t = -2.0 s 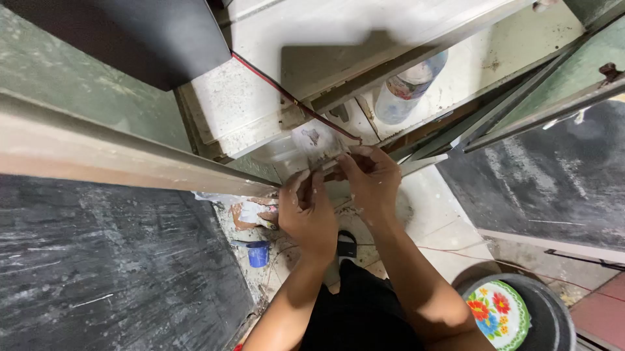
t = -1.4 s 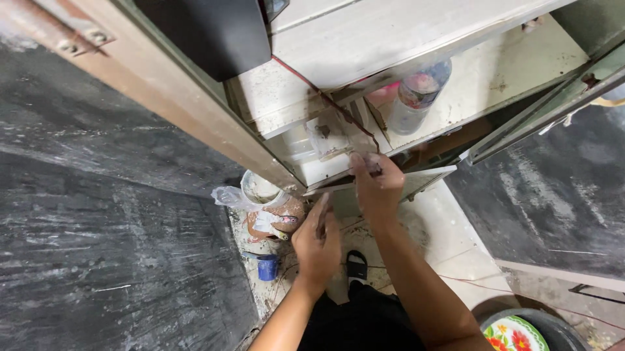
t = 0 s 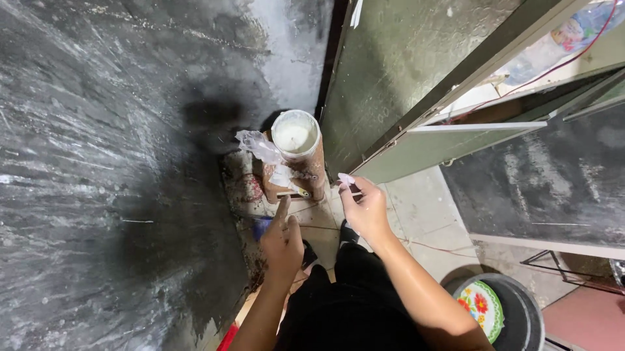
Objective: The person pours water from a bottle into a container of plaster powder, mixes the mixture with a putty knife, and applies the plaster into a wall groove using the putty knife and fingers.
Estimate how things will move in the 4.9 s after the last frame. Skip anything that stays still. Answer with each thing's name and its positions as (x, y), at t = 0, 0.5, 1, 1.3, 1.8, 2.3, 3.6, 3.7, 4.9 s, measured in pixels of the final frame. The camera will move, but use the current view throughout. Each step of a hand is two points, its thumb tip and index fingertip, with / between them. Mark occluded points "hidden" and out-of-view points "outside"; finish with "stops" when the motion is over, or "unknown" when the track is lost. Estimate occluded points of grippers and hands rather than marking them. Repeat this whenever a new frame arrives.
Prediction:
dark-handled putty knife: (300, 175) (300, 175) (300, 175) (300, 175) (300, 175) hidden (303, 137) (298, 144) (301, 135)
left hand: (293, 219)/(285, 197) (285, 212)/(281, 196) (285, 180)/(280, 167) (286, 170)/(280, 158) (282, 163)/(276, 156) (282, 159)/(278, 154) (272, 120)/(275, 118) (272, 122)/(277, 120) (269, 126)/(276, 129)
right hand: (343, 186)/(341, 179) (329, 180)/(326, 174) (320, 157)/(316, 149) (315, 149)/(311, 143) (306, 166)/(305, 161) (303, 174)/(305, 167) (316, 145)/(323, 148) (308, 147)/(316, 152) (306, 141)/(313, 142)

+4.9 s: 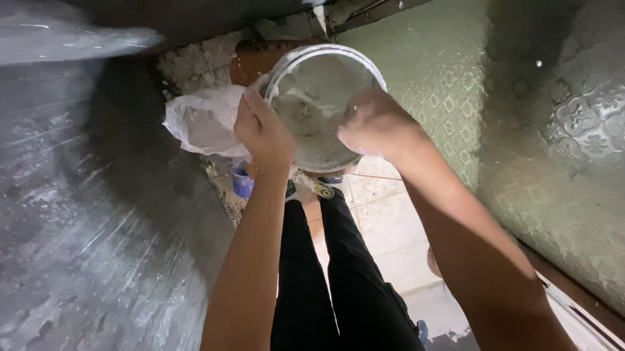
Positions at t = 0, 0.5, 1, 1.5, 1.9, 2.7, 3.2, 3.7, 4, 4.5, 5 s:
dark-handled putty knife: (334, 114) (328, 135) (308, 140) (327, 130) (317, 126) (335, 91) (321, 137) (319, 134) (316, 133) (318, 140) (340, 143)
left hand: (252, 91)/(268, 89) (252, 92)/(266, 79) (249, 90)/(267, 100) (251, 92)/(271, 95) (253, 94)/(270, 82) (247, 101)/(269, 94) (250, 90)/(268, 101) (243, 108)/(263, 92) (253, 102)/(271, 88) (248, 108)/(266, 93) (270, 131)/(259, 107)
right hand: (345, 128)/(358, 123) (342, 135)/(358, 139) (313, 140)/(323, 129) (329, 131)/(348, 128) (325, 136)/(343, 144) (336, 121)/(343, 109) (329, 141)/(342, 129) (324, 139)/(334, 133) (324, 135)/(334, 124) (327, 139)/(338, 125) (339, 160)/(345, 150)

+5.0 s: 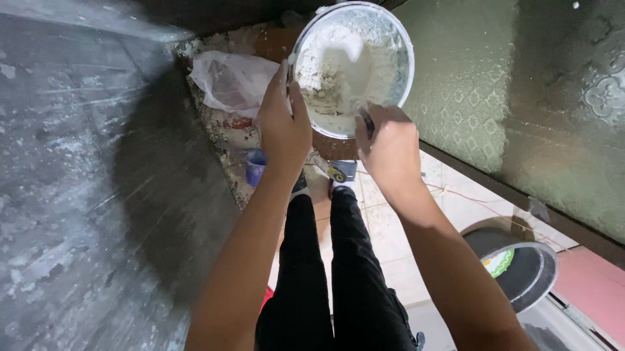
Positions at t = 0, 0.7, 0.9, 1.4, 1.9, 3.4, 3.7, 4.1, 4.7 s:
white plaster bucket: (352, 70) (353, 83) stops
left hand: (293, 85)/(285, 61) (308, 147)/(300, 117) (292, 190)/(285, 149) outside/(236, 288) unknown
right hand: (361, 119)/(366, 110) (371, 140)/(374, 121) (372, 165)/(378, 138) (421, 295)/(431, 244) outside unknown

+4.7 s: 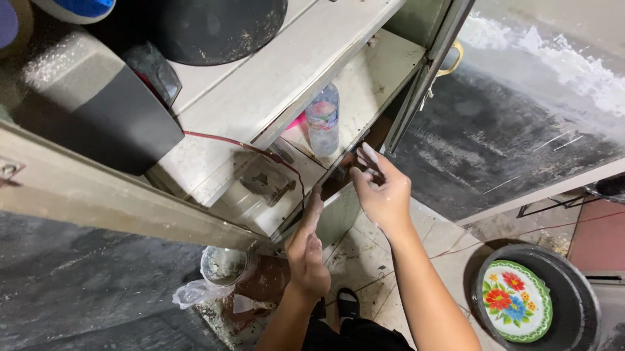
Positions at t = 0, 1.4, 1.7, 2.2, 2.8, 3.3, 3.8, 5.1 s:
clear plastic water bottle: (323, 121) (338, 149) (355, 189) (329, 249) (265, 288) (242, 295) (252, 282) (256, 287)
left hand: (312, 237)/(317, 199) (325, 183)/(319, 147) (352, 217)/(332, 185) (327, 280)/(299, 250) (255, 321)/(232, 295) (217, 322)/(214, 304) (220, 302)/(218, 292) (236, 295)/(233, 290)
right hand: (355, 170)/(365, 145) (335, 166)/(352, 134) (355, 212)/(365, 171) (327, 278)/(324, 230) (247, 321)/(238, 279) (220, 316)/(223, 282) (237, 297)/(234, 269) (238, 296)/(239, 273)

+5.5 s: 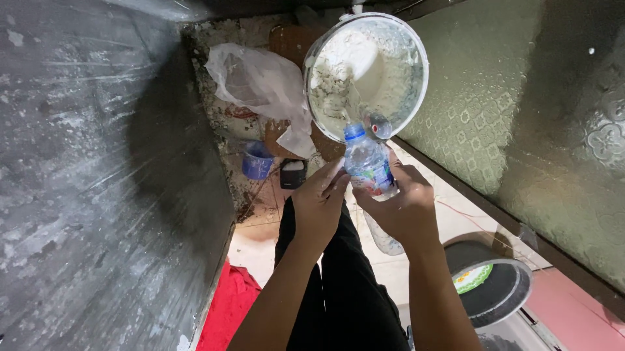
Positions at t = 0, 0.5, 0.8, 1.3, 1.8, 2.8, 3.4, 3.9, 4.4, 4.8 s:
clear plastic water bottle: (372, 177) (370, 176) (370, 176) (368, 177) (367, 178) (363, 175) (384, 169) (389, 196) (435, 296) outside
left hand: (346, 179)/(341, 157) (345, 179)/(340, 158) (343, 180)/(341, 159) (343, 180)/(340, 159) (341, 183)/(338, 161) (332, 188)/(333, 173) (341, 179)/(339, 162) (362, 202)/(363, 185) (395, 293)/(398, 266) outside
right hand: (356, 189)/(381, 154) (355, 189)/(384, 151) (355, 191)/(387, 151) (355, 192)/(386, 153) (351, 191)/(373, 158) (350, 192)/(378, 164) (364, 181)/(396, 155) (371, 210)/(405, 181) (411, 310)/(459, 276) outside

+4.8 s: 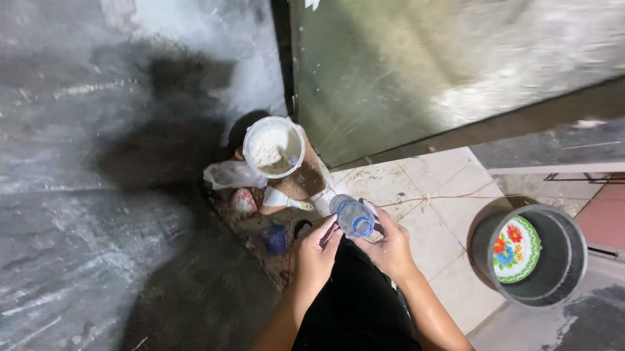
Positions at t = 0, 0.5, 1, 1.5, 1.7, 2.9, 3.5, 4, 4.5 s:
clear plastic water bottle: (353, 216) (420, 225) (573, 203) outside outside outside outside outside outside
left hand: (341, 230)/(336, 215) (404, 242)/(395, 217) (531, 226)/(525, 194) outside outside outside outside outside outside
right hand: (354, 237)/(365, 202) (411, 243)/(434, 209) (536, 225)/(579, 186) outside outside outside outside outside outside

